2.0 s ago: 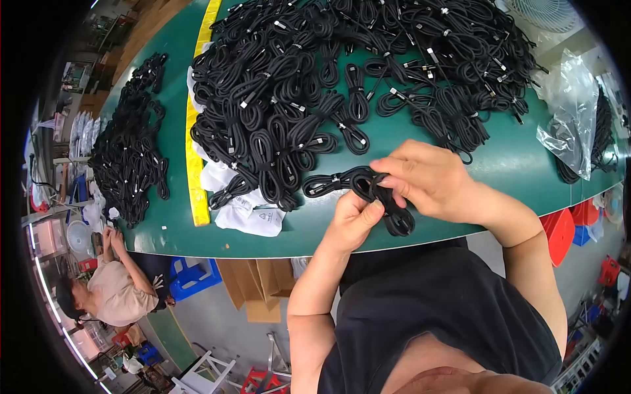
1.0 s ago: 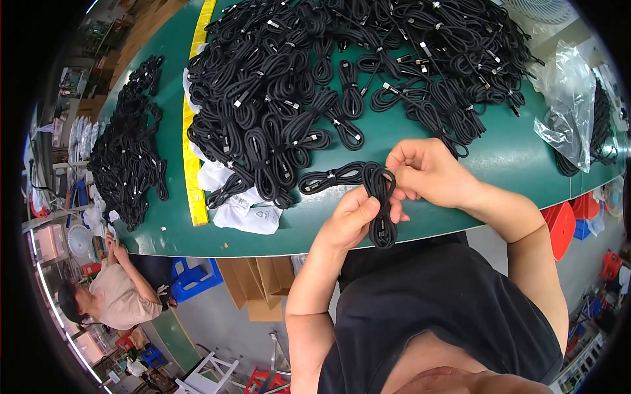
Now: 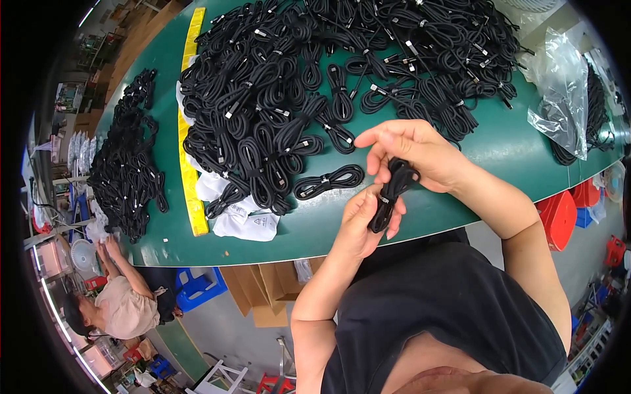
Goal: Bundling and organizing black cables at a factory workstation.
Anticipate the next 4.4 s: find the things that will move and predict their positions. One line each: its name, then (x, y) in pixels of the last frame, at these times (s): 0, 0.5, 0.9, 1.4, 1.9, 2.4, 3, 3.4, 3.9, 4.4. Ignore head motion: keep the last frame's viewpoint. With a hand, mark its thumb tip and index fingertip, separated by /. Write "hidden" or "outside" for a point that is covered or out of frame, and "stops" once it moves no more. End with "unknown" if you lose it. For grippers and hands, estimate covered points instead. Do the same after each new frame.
coiled black cable: (388, 196) (393, 199) (388, 198) (367, 179) (364, 155) (270, 93) (276, 60) stops
coiled black cable: (419, 110) (419, 110) (419, 110) (419, 110) (425, 120) (430, 128) (401, 162) (342, 150) (341, 158) (336, 160)
left hand: (369, 189)/(400, 187) (413, 215)/(408, 204) (404, 211)/(403, 204) (321, 152)/(394, 167) (336, 166)/(349, 150) (268, 112)/(264, 101) (378, 164)/(382, 141) (339, 160)/(352, 133) (346, 177)/(347, 147) (343, 171)/(349, 144)
right hand: (377, 139)/(360, 144) (367, 122)/(363, 149) (353, 137)/(352, 155) (381, 158)/(364, 134) (379, 138)/(376, 123) (439, 115)/(444, 108) (421, 170)/(404, 151) (389, 198)/(392, 183) (394, 186)/(395, 177) (388, 182)/(386, 173)

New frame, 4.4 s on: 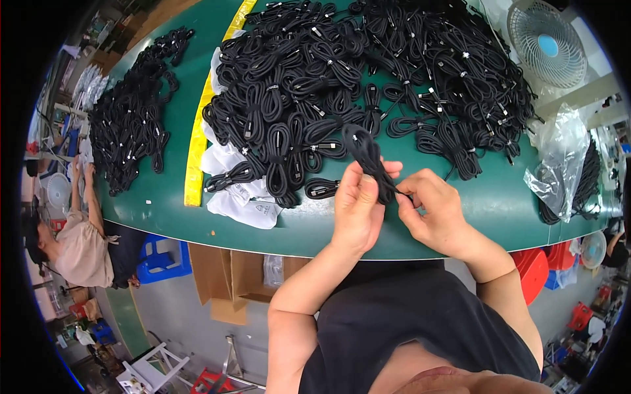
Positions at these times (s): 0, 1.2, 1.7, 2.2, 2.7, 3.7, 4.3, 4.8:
coiled black cable: (370, 165) (378, 221) (381, 222) (376, 208) (368, 200) (405, 200) (401, 232) (291, 95)
left hand: (369, 179)/(377, 157) (380, 233)/(376, 210) (381, 231)/(378, 209) (371, 224)/(369, 202) (338, 190)/(343, 182) (392, 230)/(400, 204) (405, 252)/(403, 240) (299, 123)/(281, 98)
right hand: (401, 200)/(404, 191) (411, 219)/(411, 210) (410, 222)/(406, 211) (408, 190)/(401, 167) (397, 192)/(393, 175) (416, 154)/(404, 159) (392, 179)/(378, 172) (452, 165)/(467, 148)

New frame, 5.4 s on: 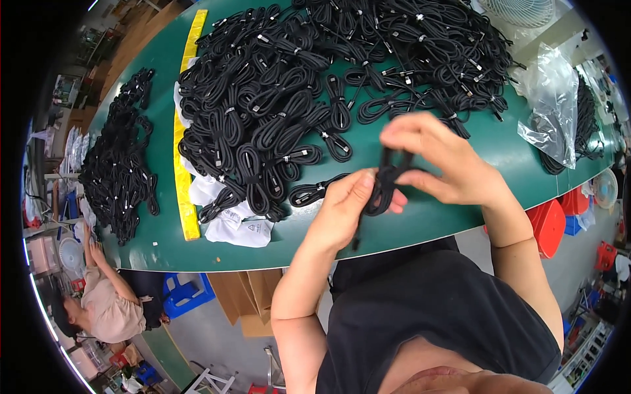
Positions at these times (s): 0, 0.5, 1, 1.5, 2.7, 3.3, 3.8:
coiled black cable: (385, 179) (348, 164) (349, 165) (360, 167) (393, 199) (359, 187) (361, 180)
left hand: (370, 176)/(391, 171) (343, 171)/(352, 144) (353, 178)/(351, 149) (361, 180)/(367, 153) (396, 211)/(401, 194) (338, 187)/(356, 168) (361, 193)/(362, 161)
right hand: (405, 181)/(386, 146) (386, 205)/(389, 194) (388, 201)/(393, 193) (383, 195)/(385, 182) (383, 132)/(370, 145) (389, 184)/(384, 160) (394, 195)/(396, 186)

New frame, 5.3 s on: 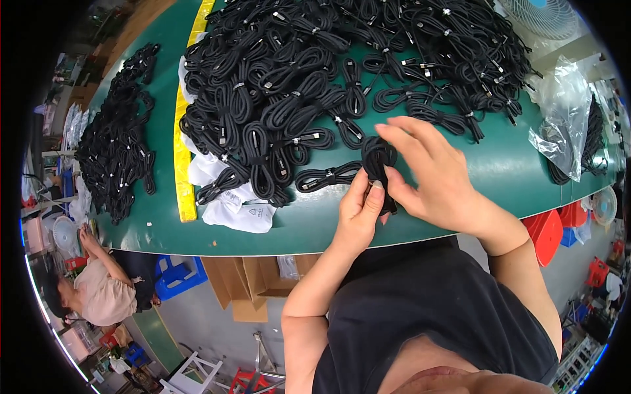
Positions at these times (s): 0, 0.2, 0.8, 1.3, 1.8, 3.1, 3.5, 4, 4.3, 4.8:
coiled black cable: (379, 177) (385, 184) (380, 174) (381, 175) (409, 175) (396, 162) (385, 168) (298, 117) hidden hidden
coiled black cable: (438, 117) (438, 117) (438, 117) (438, 117) (438, 117) (438, 117) (438, 117) (442, 118) (438, 129) (417, 133)
coiled black cable: (467, 112) (467, 112) (467, 112) (467, 112) (467, 112) (467, 112) (467, 112) (467, 112) (463, 106) (442, 195)
left hand: (374, 183)/(377, 157) (390, 193)/(381, 161) (372, 204)/(355, 176) (365, 201)/(360, 176) (394, 205)/(398, 179) (384, 193)/(375, 167) (363, 191)/(355, 167) (274, 166)/(258, 137) (221, 108)/(190, 100) (367, 183)/(348, 169)
right hand: (397, 166)/(390, 131) (400, 167)/(388, 140) (407, 155)/(399, 148) (403, 150)/(392, 145) (427, 106)/(402, 121) (416, 145)/(405, 126) (414, 149)/(399, 140) (440, 133)/(444, 114) (445, 141)/(447, 126) (419, 164)/(419, 133)

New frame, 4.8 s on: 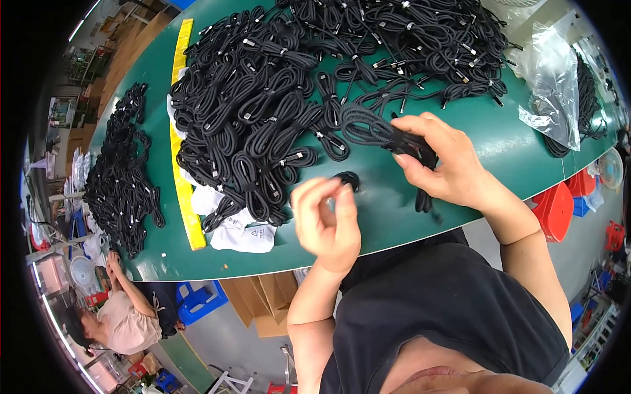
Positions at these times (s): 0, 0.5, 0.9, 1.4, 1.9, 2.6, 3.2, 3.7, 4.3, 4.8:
coiled black cable: (390, 138) (333, 164) (343, 176) (342, 178) (341, 185) (356, 188) (358, 179) (355, 178) (357, 179) (380, 197)
coiled black cable: (425, 195) (428, 166) stops
left hand: (350, 194)/(329, 184) (340, 166)/(336, 146) (356, 183)/(344, 161) (355, 185)/(341, 162) (350, 189)/(354, 162) (345, 187)/(373, 180) (354, 182)/(368, 169) (354, 184)/(364, 170) (349, 178)/(362, 169) (351, 177)/(388, 188)
right hand: (401, 168)/(395, 137) (397, 181)/(394, 167) (391, 185)/(386, 176) (382, 184)/(376, 173) (384, 190)/(372, 162) (375, 167)/(366, 146) (368, 182)/(377, 183) (368, 178)/(373, 182) (368, 178)/(372, 180) (371, 168)/(382, 163)

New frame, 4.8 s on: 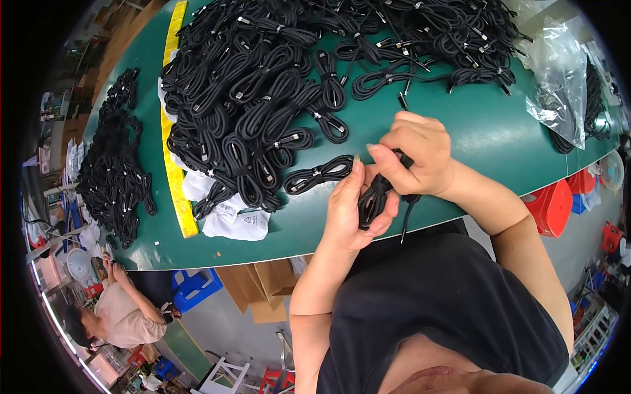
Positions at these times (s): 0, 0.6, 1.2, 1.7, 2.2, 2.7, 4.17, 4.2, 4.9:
coiled black cable: (383, 184) (360, 169) (376, 182) (386, 156) (368, 159) (214, 104) hidden hidden hidden
coiled black cable: (412, 195) (412, 195) (412, 195) (412, 195) (412, 195) (423, 171) (358, 178) (357, 179) (374, 181)
left hand: (351, 162)/(390, 174) (342, 176)/(345, 161) (342, 162)/(366, 180) (371, 174)/(363, 152) (343, 173)/(334, 148) (218, 124)/(201, 113) (363, 185)/(369, 163) (359, 183)/(366, 162) (363, 201)/(357, 173)
right hand: (373, 153)/(384, 147) (375, 168)/(367, 146) (392, 147)/(388, 157) (391, 96)/(389, 131) (393, 142)/(378, 144) (446, 176)/(423, 167) (392, 198)/(390, 173) (393, 197)/(390, 170) (396, 155)/(382, 143)

